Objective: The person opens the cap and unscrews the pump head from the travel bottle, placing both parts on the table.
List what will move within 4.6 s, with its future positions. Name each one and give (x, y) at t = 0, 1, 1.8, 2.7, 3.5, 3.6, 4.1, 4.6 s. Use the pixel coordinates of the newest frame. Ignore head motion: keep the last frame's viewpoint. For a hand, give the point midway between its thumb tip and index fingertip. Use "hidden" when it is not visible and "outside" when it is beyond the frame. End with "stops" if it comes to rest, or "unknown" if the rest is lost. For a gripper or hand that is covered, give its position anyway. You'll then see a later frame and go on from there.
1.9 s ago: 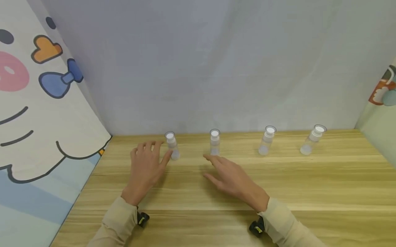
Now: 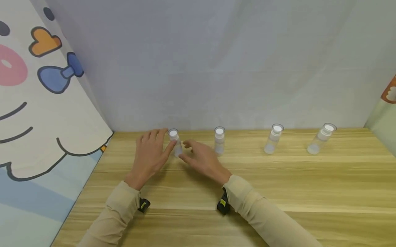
clear travel bottle: (177, 148) (176, 147) (191, 157) (220, 167) (236, 175) (237, 176) (235, 179) (234, 179)
clear plastic cap: (173, 134) (174, 134) (183, 143) (203, 162) (218, 174) (218, 175) (217, 177) (215, 177)
white pump head: (174, 137) (175, 136) (184, 146) (207, 163) (221, 175) (222, 175) (221, 178) (220, 178)
left hand: (171, 135) (172, 134) (182, 142) (198, 162) (214, 171) (216, 174) stops
right hand: (180, 147) (177, 146) (190, 155) (217, 166) (232, 173) (233, 174) (231, 176) (230, 176)

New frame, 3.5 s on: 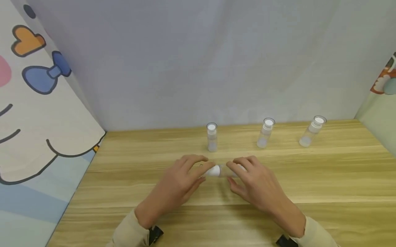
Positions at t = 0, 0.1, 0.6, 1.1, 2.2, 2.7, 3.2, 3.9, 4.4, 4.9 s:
clear travel bottle: (228, 171) (228, 171) (227, 174) (226, 175) (227, 175) (226, 174) (225, 178) (230, 186) (230, 189) (231, 190)
clear plastic cap: (210, 171) (210, 171) (209, 173) (207, 174) (208, 174) (209, 174) (209, 177) (216, 184) (213, 186) (211, 186)
white pump head: (213, 171) (214, 171) (213, 174) (212, 174) (213, 174) (212, 175) (212, 176) (219, 183) (216, 186) (216, 185)
left hand: (207, 168) (208, 171) (208, 173) (207, 173) (207, 173) (207, 174) (206, 175) (212, 180) (211, 183) (212, 185)
right hand: (225, 169) (225, 169) (224, 172) (222, 172) (223, 172) (222, 173) (220, 176) (224, 184) (224, 187) (224, 188)

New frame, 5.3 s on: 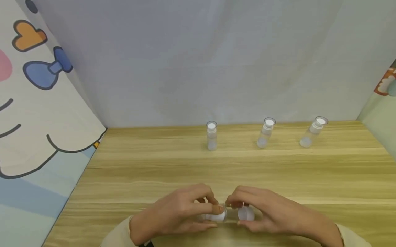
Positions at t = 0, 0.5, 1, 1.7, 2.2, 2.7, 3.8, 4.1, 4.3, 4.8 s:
clear travel bottle: (236, 214) (235, 209) (245, 201) (248, 202) (249, 204) (246, 208) stops
clear plastic cap: (213, 215) (211, 209) (195, 193) (187, 174) (174, 171) hidden hidden hidden hidden (169, 166)
white pump head: (217, 216) (216, 209) (226, 192) (234, 192) (235, 196) (231, 200) (229, 204) (228, 204) (228, 203) (229, 200)
left hand: (217, 214) (215, 209) (202, 191) (194, 172) (185, 165) (179, 160) (174, 164) (175, 164) (176, 161) (171, 153)
right hand: (227, 209) (227, 205) (236, 198) (241, 197) (241, 201) (237, 204) stops

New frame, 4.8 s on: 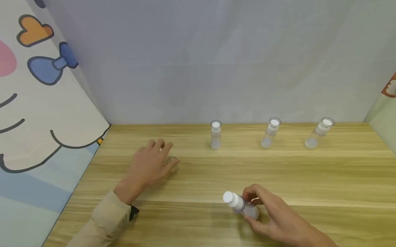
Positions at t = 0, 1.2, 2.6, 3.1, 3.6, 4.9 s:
clear travel bottle: (247, 209) (245, 209) (239, 217) (236, 215) (232, 202) (242, 215)
white pump head: (233, 200) (227, 201) (221, 213) (220, 211) (216, 201) (225, 214)
left hand: (174, 151) (218, 201) (218, 208) (216, 209) (216, 200) (221, 206)
right hand: (238, 205) (237, 204) (228, 212) (224, 210) (224, 197) (228, 212)

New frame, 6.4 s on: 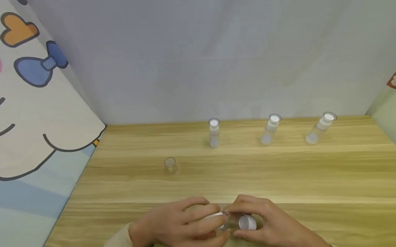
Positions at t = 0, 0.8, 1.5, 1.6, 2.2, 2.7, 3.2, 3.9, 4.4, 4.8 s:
white pump head: (217, 219) (219, 225) (214, 222) (217, 218) (217, 215) (213, 214) (209, 210) (196, 185) (197, 176) (200, 176)
left hand: (220, 226) (217, 218) (218, 211) (222, 212) (217, 215) (215, 209) (211, 203) (201, 184) (201, 177) (201, 178)

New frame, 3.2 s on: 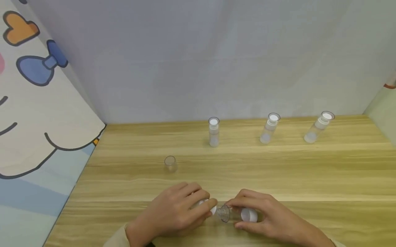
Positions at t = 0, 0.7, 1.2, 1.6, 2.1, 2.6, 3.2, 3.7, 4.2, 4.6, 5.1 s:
clear travel bottle: (237, 214) (241, 221) (240, 222) (239, 223) (238, 224) (238, 225) (238, 225) (238, 225) (238, 225) (238, 222) (239, 215)
white pump head: (209, 207) (196, 183) (197, 174) (200, 174) (199, 172) (199, 172) hidden hidden (198, 174) (195, 170) (195, 170)
left hand: (211, 201) (201, 182) (201, 175) (201, 176) (201, 174) (199, 174) (197, 171) (197, 170) (197, 170) (195, 163) (196, 144)
right hand: (227, 211) (231, 217) (230, 219) (229, 219) (227, 220) (228, 221) (228, 221) (228, 221) (228, 221) (228, 218) (229, 212)

